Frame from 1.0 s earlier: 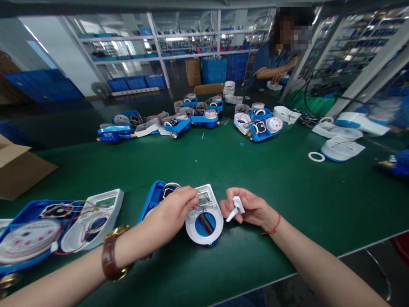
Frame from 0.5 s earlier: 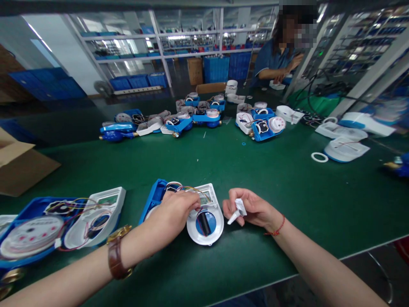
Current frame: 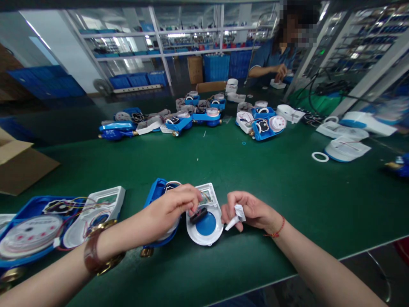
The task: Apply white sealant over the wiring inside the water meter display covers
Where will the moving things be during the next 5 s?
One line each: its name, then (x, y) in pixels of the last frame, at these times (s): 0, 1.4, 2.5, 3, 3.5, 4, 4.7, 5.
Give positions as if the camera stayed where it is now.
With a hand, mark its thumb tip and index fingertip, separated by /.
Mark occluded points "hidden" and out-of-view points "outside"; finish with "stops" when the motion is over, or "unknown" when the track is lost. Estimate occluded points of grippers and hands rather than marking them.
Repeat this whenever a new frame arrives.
crumpled white sealant tube: (237, 216) (236, 182) (205, 190) (199, 197) (195, 197) (193, 199) (198, 198) (200, 199)
left hand: (193, 201)/(190, 217) (185, 197)/(187, 206) (186, 200)/(190, 203) (185, 196)/(187, 203) (182, 191)/(191, 195) (183, 192)/(193, 194) (182, 193)/(194, 195) (183, 189)/(193, 193)
right hand: (247, 208)/(233, 215) (242, 180)/(234, 184) (204, 188)/(205, 194) (200, 198)/(196, 200) (197, 198)/(197, 199) (197, 200)/(196, 198) (199, 198)/(202, 199) (198, 201)/(203, 200)

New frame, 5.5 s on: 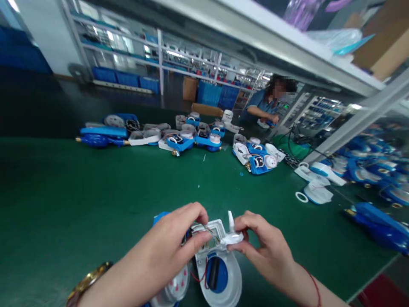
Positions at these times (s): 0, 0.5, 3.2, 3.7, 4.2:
crumpled white sealant tube: (233, 234) (186, 303) (209, 240) (222, 226) (208, 260)
left hand: (206, 232)/(206, 229) outside unknown
right hand: (230, 243)/(235, 235) outside (205, 239)/(219, 243) (218, 220)/(227, 229) (205, 281)/(212, 260)

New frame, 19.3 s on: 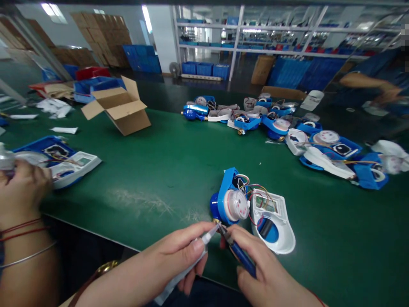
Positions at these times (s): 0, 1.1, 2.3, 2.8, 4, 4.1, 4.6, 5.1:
full white sealant tube: (187, 263) (170, 261) (98, 302) (126, 256) (275, 207) (275, 202) (272, 204) (287, 199)
blue-handled cutting pliers: (236, 248) (230, 249) (197, 153) (146, 171) stops
left hand: (207, 241)/(219, 237) (187, 246)/(194, 268) (122, 255)/(139, 264) (107, 241)/(137, 226) (273, 199)/(271, 198) (271, 192)/(269, 192) (278, 203)/(269, 195) (297, 197)/(283, 190)
right hand: (246, 275)/(225, 259) (232, 264)/(209, 259) (173, 169)/(182, 172) (160, 190)/(158, 191) (308, 223)/(292, 220) (310, 221)/(292, 217) (299, 216)/(295, 223) (307, 217)/(305, 215)

